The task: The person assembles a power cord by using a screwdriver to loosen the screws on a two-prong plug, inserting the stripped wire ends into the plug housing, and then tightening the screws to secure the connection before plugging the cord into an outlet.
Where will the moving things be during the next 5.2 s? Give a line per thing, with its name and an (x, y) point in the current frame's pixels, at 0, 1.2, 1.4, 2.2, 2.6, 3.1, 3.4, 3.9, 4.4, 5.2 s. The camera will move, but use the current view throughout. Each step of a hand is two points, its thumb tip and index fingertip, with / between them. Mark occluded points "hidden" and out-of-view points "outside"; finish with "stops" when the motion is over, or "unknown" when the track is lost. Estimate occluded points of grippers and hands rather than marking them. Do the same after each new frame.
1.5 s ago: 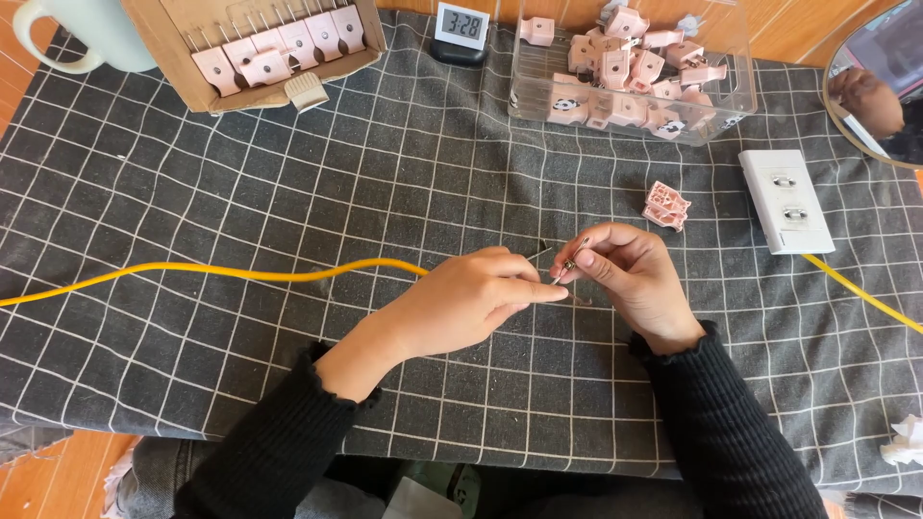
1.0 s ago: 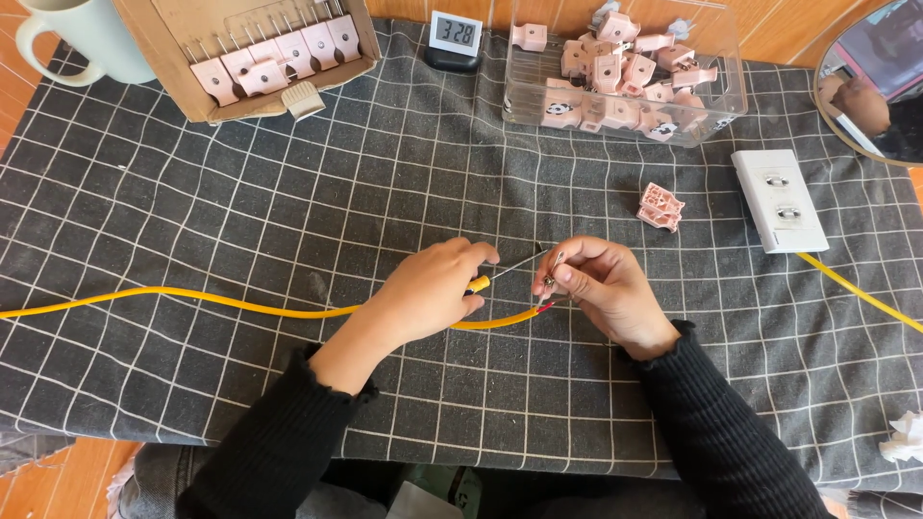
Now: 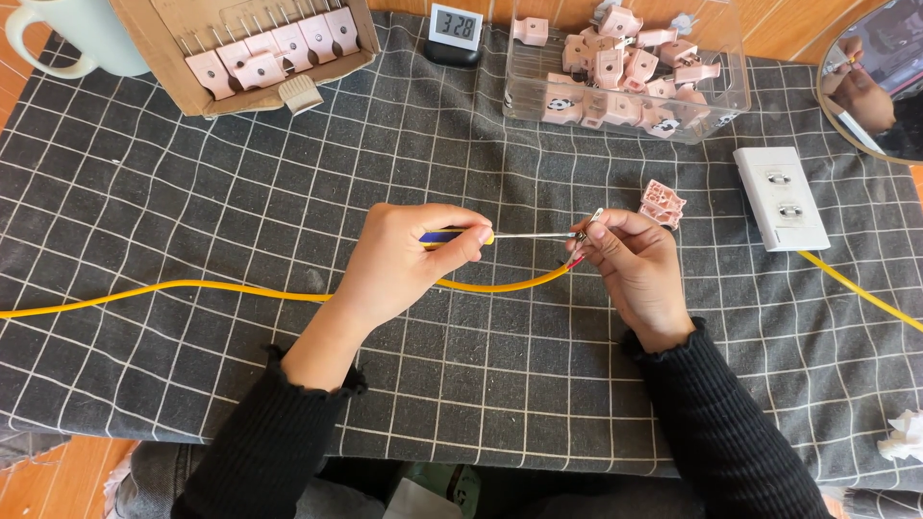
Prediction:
yellow and blue screwdriver: (487, 236) (491, 235) (492, 228) (498, 233) (442, 231) stops
metal plug prong: (590, 225) (583, 227) (585, 226) (585, 225) (583, 226) (577, 206) (582, 196) (580, 185) (591, 209) (582, 212)
metal plug prong: hidden hidden hidden hidden hidden (604, 255) (602, 249) (598, 221) (612, 221) (606, 224)
left hand: (486, 233)/(493, 227) (483, 239)/(494, 211) (470, 235)/(497, 248) (476, 249)/(477, 273) (427, 241)/(440, 220) (509, 276)/(525, 261) (512, 271)/(529, 253) (517, 262)/(548, 240) (513, 276)/(548, 262) (506, 277)/(547, 258)
right hand: (594, 223)/(589, 224) (589, 227)/(586, 228) (587, 225)/(585, 228) (589, 223)/(585, 225) (589, 222)/(583, 222) (613, 215)/(617, 207) (590, 257)/(604, 243) (598, 226)/(599, 223) (615, 222)/(615, 225) (604, 228)/(598, 212)

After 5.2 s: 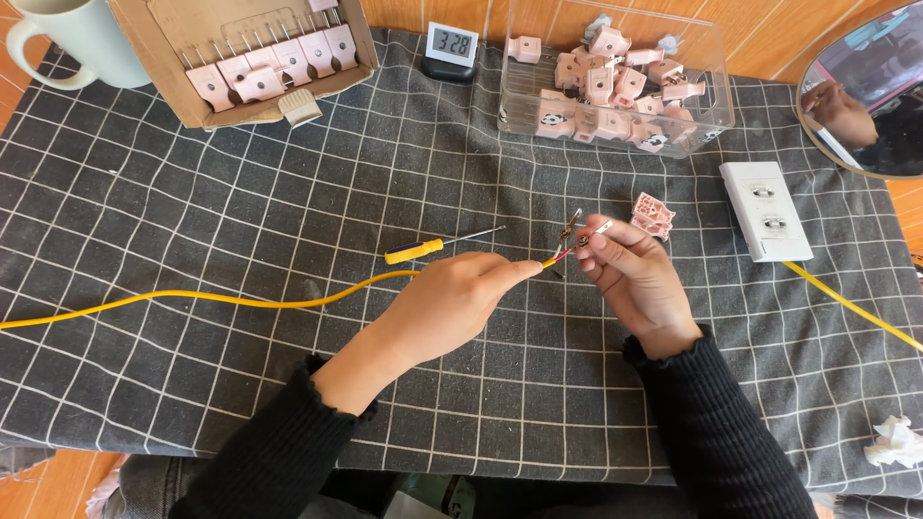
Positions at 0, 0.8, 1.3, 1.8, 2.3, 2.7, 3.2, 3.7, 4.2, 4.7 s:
yellow and blue screwdriver: (440, 244) (440, 244) (457, 217) (476, 246) (481, 239) (481, 240) (478, 245) (484, 236) (453, 241) (427, 245)
metal plug prong: (571, 222) (566, 225) (559, 228) (558, 233) (557, 233) (556, 235) (557, 237) (559, 234) (560, 231) (538, 201)
metal plug prong: (594, 234) (582, 235) (577, 237) (574, 245) (574, 244) (572, 243) (573, 244) (575, 239) (573, 242) (557, 206)
left hand: (498, 285)/(538, 266) (499, 281)/(531, 269) (435, 222)/(452, 206) (475, 233)/(478, 238) (472, 247)/(482, 259) (476, 248)/(490, 235) (459, 234)/(476, 189) (463, 239)/(489, 240) (471, 278)/(475, 275) (485, 271)/(484, 282)
right hand: (592, 238)/(587, 222) (584, 237)/(574, 229) (582, 239)/(568, 229) (577, 247)/(566, 239) (572, 249)/(564, 240) (569, 248)/(561, 240) (573, 246)/(564, 239) (576, 243)/(567, 233) (576, 246)/(565, 236) (575, 239)/(605, 202)

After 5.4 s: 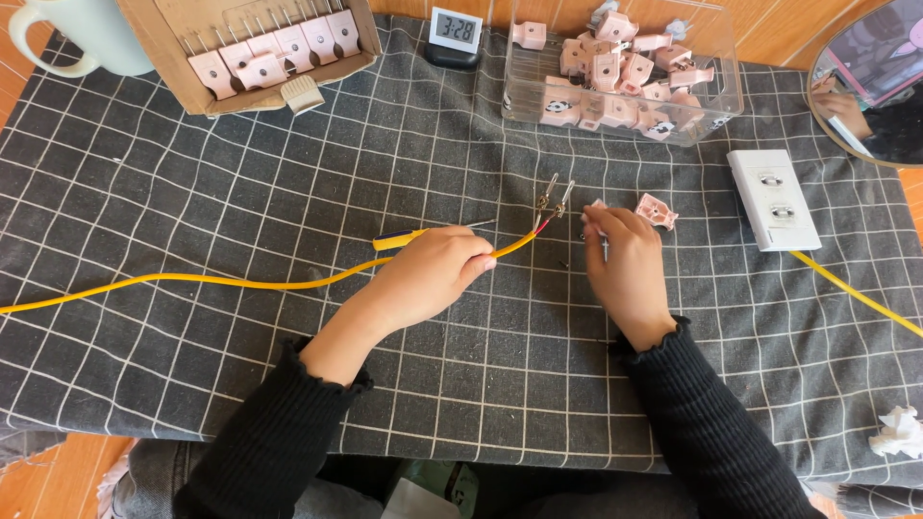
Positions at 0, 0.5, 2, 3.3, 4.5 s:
yellow cable with stripped ends: (281, 285) (287, 285) (287, 322) (289, 333) (289, 314)
metal plug prong: (547, 192) (567, 207) (567, 224) hidden hidden
metal plug prong: (564, 198) (587, 219) (584, 231) (573, 239) hidden
pink plug housing half: (597, 219) (601, 232) (575, 233) (563, 254) (551, 248)
pink plug housing cover half: (656, 212) (656, 212) (656, 212) (656, 212) (535, 219)
left hand: (486, 259)/(488, 269) (496, 274)/(506, 283) (506, 282)/(545, 255) (523, 276)/(563, 242) (494, 255)/(512, 231)
right hand: (587, 227)/(584, 211) (593, 236)/(595, 217) (563, 241)/(557, 211) (550, 247)/(534, 267) (540, 255)/(538, 260)

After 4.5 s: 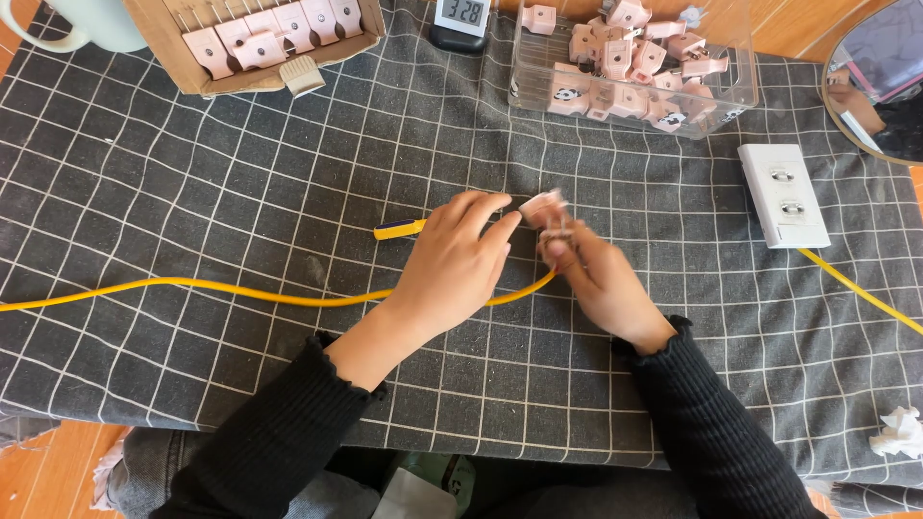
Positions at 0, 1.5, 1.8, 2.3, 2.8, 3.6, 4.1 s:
yellow cable with stripped ends: (288, 300) (288, 320) (289, 318) (290, 322) (288, 323) (284, 316) (294, 307)
pink plug housing half: (557, 238) (558, 244) (560, 245) (560, 254) (562, 258) (545, 259) (585, 227)
pink plug housing cover half: (541, 208) (488, 273) (541, 243) (551, 253) (554, 260) (543, 254) (581, 226)
left hand: (498, 244)/(517, 220) (483, 298)/(498, 255) (530, 275)/(543, 229) (544, 282)/(552, 249) (546, 295)/(567, 247) (488, 220)/(506, 203) (555, 287)/(571, 232)
right hand: (545, 245)/(543, 249) (561, 237)/(532, 237) (558, 241)/(536, 244) (554, 272)/(530, 252) (538, 257)/(527, 280) (526, 266)/(525, 256) (565, 234)/(555, 220)

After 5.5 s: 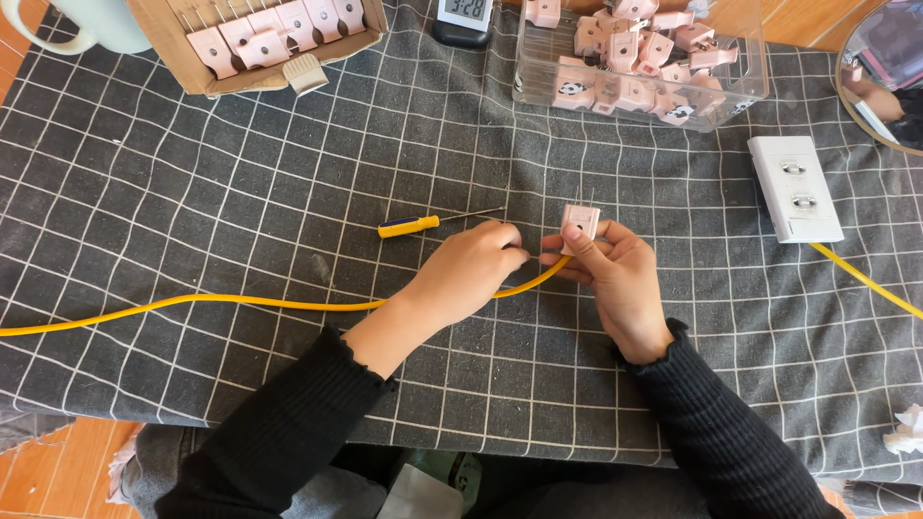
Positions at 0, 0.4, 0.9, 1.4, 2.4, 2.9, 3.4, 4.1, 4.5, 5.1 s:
yellow and blue screwdriver: (437, 221) (437, 221) (437, 221) (437, 221) (437, 221) (437, 221) (437, 221) (473, 207) (496, 198) (523, 238)
yellow cable with stripped ends: (296, 304) (295, 306) (292, 307) (290, 309) (282, 303) (283, 306) (287, 322) (291, 303) (297, 302) (300, 302)
pink plug housing half: (581, 226) (567, 231) (565, 233) (555, 236) (511, 198) (532, 221) (555, 251) (585, 218) (607, 209) (603, 213)
pink plug housing cover half: (580, 223) (566, 228) (564, 231) (547, 233) (504, 197) (526, 220) (547, 249) (582, 215) (602, 207) (597, 211)
small dark screw: hidden hidden (534, 236) (549, 241) hidden hidden hidden (580, 220) (602, 212) (594, 217)
left hand: (510, 271)/(520, 262) (513, 262)/(514, 253) (530, 239)/(534, 231) (541, 245)/(545, 235) (511, 201)/(504, 183) (532, 222)/(525, 201) (551, 251)/(545, 220) (483, 218)/(483, 188) (488, 213)/(493, 183) (519, 241)/(519, 236)
right hand: (567, 224)/(564, 231) (549, 234)/(548, 235) (546, 235)/(546, 232) (531, 253)/(535, 231) (528, 267)/(516, 243) (531, 261)/(534, 260) (554, 237)/(542, 243) (566, 238)/(574, 231) (593, 222)/(595, 221) (581, 231)/(591, 224)

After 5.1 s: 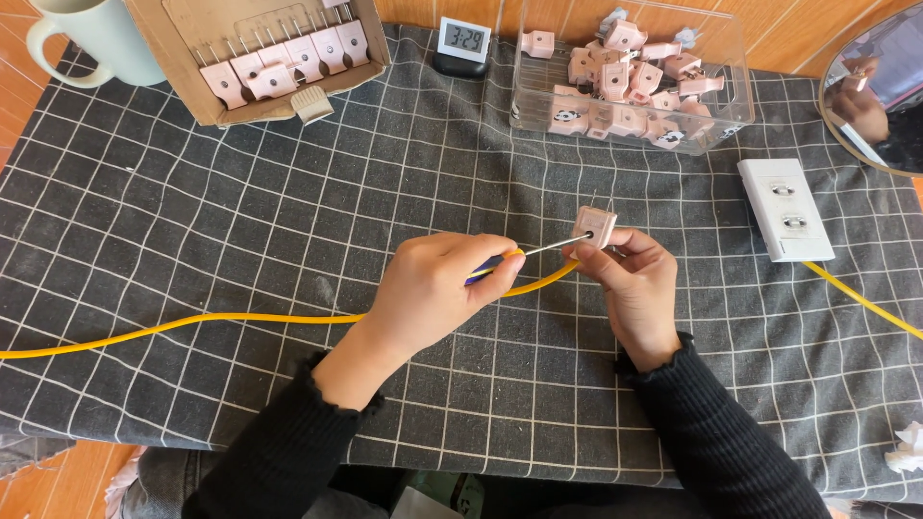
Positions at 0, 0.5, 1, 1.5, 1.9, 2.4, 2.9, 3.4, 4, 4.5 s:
metal plug prong: hidden (594, 197) (584, 199) (580, 199) (578, 200) (569, 204) (573, 202) (570, 205) (574, 200) (561, 209)
metal plug prong: hidden (607, 202) (595, 201) (592, 201) (590, 201) (580, 204) (584, 202) (580, 205) (584, 200) (571, 208)
pink plug housing half: (597, 229) (600, 226) (592, 227) (588, 227) (588, 227) (579, 230) (582, 228) (580, 231) (582, 226) (575, 230)
pink plug housing cover half: (591, 228) (590, 225) (581, 226) (578, 225) (578, 226) (569, 229) (571, 228) (569, 230) (574, 226) (565, 231)
small dark screw: (588, 234) (585, 231) (578, 232) (574, 230) (575, 229) (566, 233) (569, 231) (566, 234) (571, 231) (564, 235)
left hand: (515, 257)/(515, 252) (509, 253)/(520, 244) (504, 255)/(535, 263) (500, 238)/(498, 232) (501, 242)/(516, 240) (503, 242)/(517, 246) (498, 228)/(495, 237) (495, 236)/(504, 239) (500, 246)/(509, 261) (500, 249)/(505, 266)

